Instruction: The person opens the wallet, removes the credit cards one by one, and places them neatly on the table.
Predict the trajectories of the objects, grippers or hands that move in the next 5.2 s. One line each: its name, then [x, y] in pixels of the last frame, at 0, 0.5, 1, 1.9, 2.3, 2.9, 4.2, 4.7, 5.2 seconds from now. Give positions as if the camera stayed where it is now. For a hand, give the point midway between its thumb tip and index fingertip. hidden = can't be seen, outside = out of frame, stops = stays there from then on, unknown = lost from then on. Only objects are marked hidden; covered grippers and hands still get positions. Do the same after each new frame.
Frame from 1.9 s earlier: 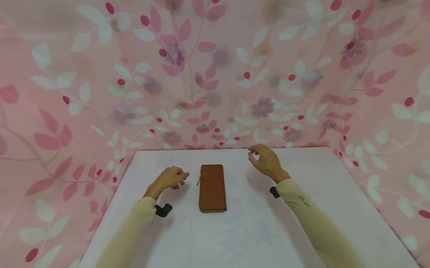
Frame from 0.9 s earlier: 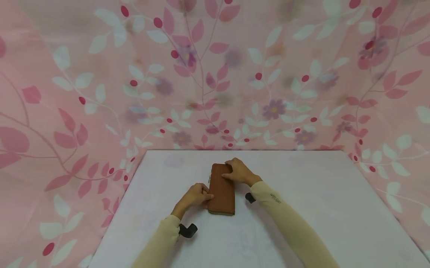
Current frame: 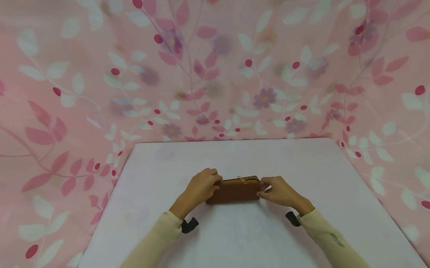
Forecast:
left hand: [219, 187] [224, 191] [245, 187] [241, 186] [230, 186] [208, 187] [212, 189] stops
right hand: [258, 195] [254, 188] [254, 190] [253, 187] [253, 187] [253, 188] [252, 192] [235, 179] [222, 178]

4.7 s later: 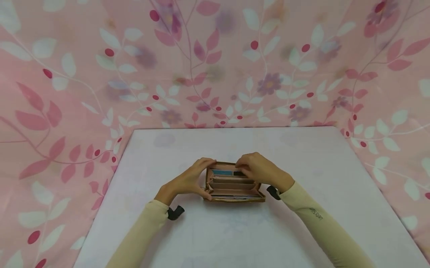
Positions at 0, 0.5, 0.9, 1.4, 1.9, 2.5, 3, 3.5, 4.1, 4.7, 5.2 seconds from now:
black card: hidden hidden hidden hidden [218, 171] [225, 168] [257, 147] [275, 154] [274, 156] stops
right hand: [236, 170] [223, 169] [222, 170] [222, 172] [222, 169] [229, 164] [264, 145] [282, 153] [281, 158] [273, 152] [242, 169]

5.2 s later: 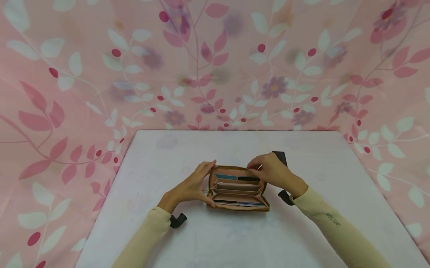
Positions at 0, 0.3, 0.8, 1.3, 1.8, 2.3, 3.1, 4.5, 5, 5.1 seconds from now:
black card: hidden hidden hidden hidden [247, 175] [248, 172] [275, 148] [293, 160] stops
right hand: [247, 171] [246, 178] [244, 176] [245, 177] [245, 176] [244, 168] [277, 144] [296, 157] [285, 150] [273, 148]

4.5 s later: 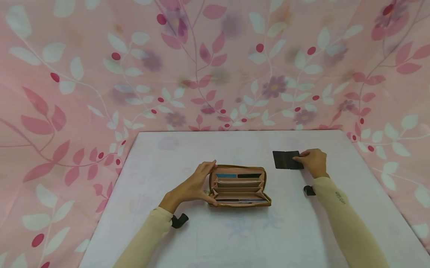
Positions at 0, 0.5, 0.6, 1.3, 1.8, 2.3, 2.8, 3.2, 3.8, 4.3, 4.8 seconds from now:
black card with white lettering: hidden [247, 177] [247, 177] [242, 176] [242, 176] [244, 173] [250, 161] [281, 147] [309, 160] stops
right hand: [297, 157] [285, 150] [274, 148] [245, 176] [242, 176] [243, 169] [253, 156] [288, 142] [316, 155] [314, 158] [312, 158]

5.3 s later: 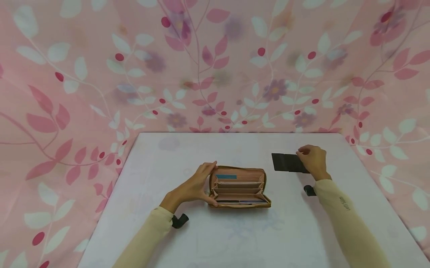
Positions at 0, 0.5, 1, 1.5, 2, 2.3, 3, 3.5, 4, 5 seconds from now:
blue card: [226, 176] [226, 177] [221, 177] [220, 176] [226, 169] [244, 157] [310, 153] [321, 165] [317, 165] [316, 165]
right hand: [297, 151] [236, 163] [222, 176] [221, 177] [229, 168] [248, 156] [316, 150] [328, 164] [322, 165] [215, 184]

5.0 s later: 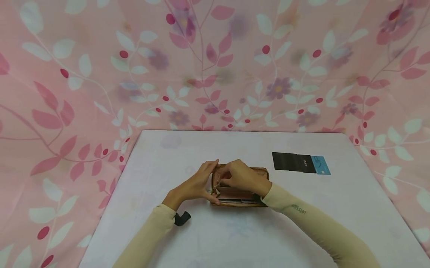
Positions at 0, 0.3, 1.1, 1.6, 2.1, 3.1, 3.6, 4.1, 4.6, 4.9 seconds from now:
black card: hidden hidden hidden hidden hidden [237, 182] [238, 178] [279, 145] [330, 157] [337, 166]
right hand: [218, 182] [219, 184] [220, 184] [227, 181] [255, 182] [242, 185] [240, 178] [285, 143] [337, 154] [345, 163]

